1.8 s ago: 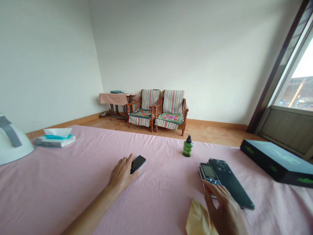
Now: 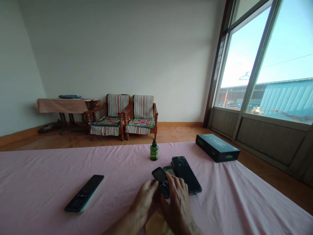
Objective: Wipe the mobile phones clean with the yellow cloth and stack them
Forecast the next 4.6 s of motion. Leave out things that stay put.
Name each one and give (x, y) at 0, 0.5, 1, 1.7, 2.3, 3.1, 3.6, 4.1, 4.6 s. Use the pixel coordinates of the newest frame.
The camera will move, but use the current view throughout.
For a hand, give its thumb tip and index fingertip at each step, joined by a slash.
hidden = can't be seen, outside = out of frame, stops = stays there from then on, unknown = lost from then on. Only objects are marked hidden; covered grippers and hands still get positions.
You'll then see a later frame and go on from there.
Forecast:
dark blue keypad phone with silver trim: (162, 182) (110, 177) (89, 187) (88, 188) (92, 186) (92, 185) (91, 185) (90, 185) (87, 192)
left hand: (162, 180)/(163, 182) (113, 169)/(115, 172) (88, 197)/(92, 184) (89, 193)/(89, 179) (89, 196)/(90, 176) (90, 193)/(87, 173) (93, 189)/(87, 173) (92, 188)/(86, 172) (83, 184)/(79, 186)
right hand: (167, 192)/(165, 174) (156, 199)/(158, 181) (157, 200)/(156, 186) (159, 201)/(155, 192) (158, 201)/(154, 195) (157, 202)/(153, 197) (157, 204)/(152, 200) stops

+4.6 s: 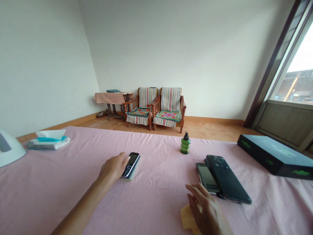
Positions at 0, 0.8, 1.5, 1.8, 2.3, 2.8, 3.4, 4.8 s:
dark blue keypad phone with silver trim: (130, 164) (131, 164) (132, 163) (132, 163) (131, 162) (130, 162) (132, 161) (137, 160)
left hand: (128, 157)/(125, 158) (136, 173)/(125, 151) (132, 173)/(125, 151) (131, 173)/(124, 151) (132, 172)/(123, 151) (130, 166)/(122, 152) (133, 168)/(126, 152) (141, 170)/(135, 152)
right hand: (191, 194)/(185, 188) (191, 194)/(185, 190) (192, 193)/(186, 189) (192, 193)/(186, 190) (191, 194)/(185, 191) (190, 194)/(185, 192) (190, 194)/(184, 192) (206, 187)/(205, 176)

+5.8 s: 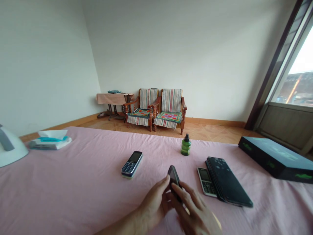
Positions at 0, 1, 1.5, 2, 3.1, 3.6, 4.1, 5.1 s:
small black touchscreen phone: (175, 181) (135, 154) (136, 156) (139, 155) (131, 160) (131, 160) hidden hidden
silver and black keypad phone: (206, 181) (206, 181) (206, 181) (206, 181) (202, 176) (152, 157) (133, 155) (133, 158)
left hand: (171, 177)/(176, 184) (139, 158)/(134, 153) (139, 159)/(134, 156) (146, 154)/(142, 144) (200, 184)/(198, 173) (151, 161)/(149, 148) (133, 156)/(129, 146) (131, 169)/(125, 150)
right hand: (181, 207)/(168, 195) (191, 205)/(180, 194) (192, 205)/(180, 195) (197, 194)/(191, 184) (207, 187)/(201, 179) (202, 189)/(196, 185) (199, 191)/(193, 189) (197, 193)/(191, 192)

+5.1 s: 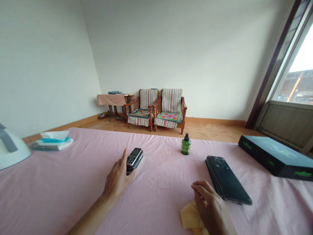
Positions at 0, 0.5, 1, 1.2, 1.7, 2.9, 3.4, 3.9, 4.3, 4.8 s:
smudged black smartphone: (228, 178) (228, 178) (228, 178) (222, 170) (221, 173) (221, 174) (230, 175) (181, 192) (168, 180) (164, 181)
left hand: (132, 168)/(126, 149) (134, 166)/(125, 149) (138, 165)/(128, 148) (145, 176)/(144, 160) (155, 195)/(164, 183) (154, 190)/(161, 185) (154, 190)/(161, 184) (154, 190)/(160, 186) (154, 190)/(160, 184) (155, 190)/(162, 189)
right hand: (197, 191)/(191, 190) (197, 191)/(190, 190) (202, 187)/(194, 185) (215, 181)/(218, 170) (221, 181)/(239, 171) (223, 182)/(239, 171) (239, 185)/(242, 180) (190, 176)/(194, 190) (180, 178)/(175, 177) (174, 199)/(170, 180)

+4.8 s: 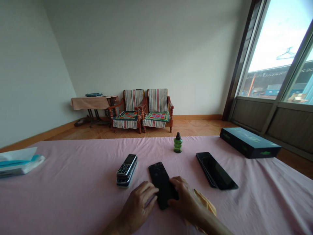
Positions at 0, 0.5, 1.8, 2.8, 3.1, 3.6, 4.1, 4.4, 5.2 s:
smudged black smartphone: (163, 184) (152, 179) (145, 173) (140, 170) hidden hidden hidden hidden hidden
black smartphone: (218, 170) (218, 170) (212, 167) (152, 170) (148, 174) (144, 175) stops
black smartphone: hidden hidden hidden (214, 170) (214, 170) (214, 170) (214, 170) (208, 164) (208, 167)
left hand: (155, 196)/(162, 192) (153, 204)/(160, 196) (149, 194)/(157, 185) (137, 194)/(144, 196) (138, 190)/(144, 189) (141, 188)/(146, 187) (148, 195)/(152, 183) (147, 194)/(151, 182) (148, 188)/(150, 177)
right hand: (174, 199)/(168, 181) (164, 185)/(158, 179) (214, 176)/(223, 163) (158, 180)/(158, 166) (157, 187)/(155, 172) (154, 191)/(150, 174) (171, 181)/(167, 169) (208, 172)/(215, 161) (210, 177)/(216, 161)

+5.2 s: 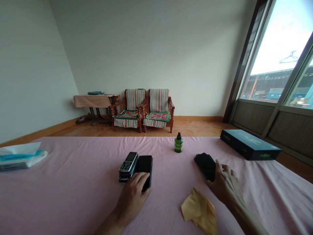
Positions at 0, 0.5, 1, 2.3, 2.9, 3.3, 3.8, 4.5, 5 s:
black smartphone: (208, 166) (157, 168) (145, 168) (144, 169) (144, 169) (144, 169) hidden hidden hidden
black smartphone: hidden (212, 170) (212, 170) (208, 165) (194, 162) (156, 164) (144, 167) stops
dark blue smartphone: hidden hidden hidden hidden (213, 171) (213, 171) (213, 171) (208, 166) (213, 158)
left hand: (148, 185)/(151, 175) (138, 178)/(143, 175) (141, 178)/(145, 175) (147, 181)/(149, 179) (146, 183)/(150, 182) (142, 179)/(147, 175) (143, 180)/(147, 177) stops
right hand: (210, 177)/(216, 161) (162, 180)/(166, 161) (154, 178)/(153, 164) (208, 173)/(218, 164) (195, 173)/(203, 159) (158, 174)/(164, 156) (154, 177)/(151, 164) (210, 177)/(217, 169) (217, 168)/(216, 173)

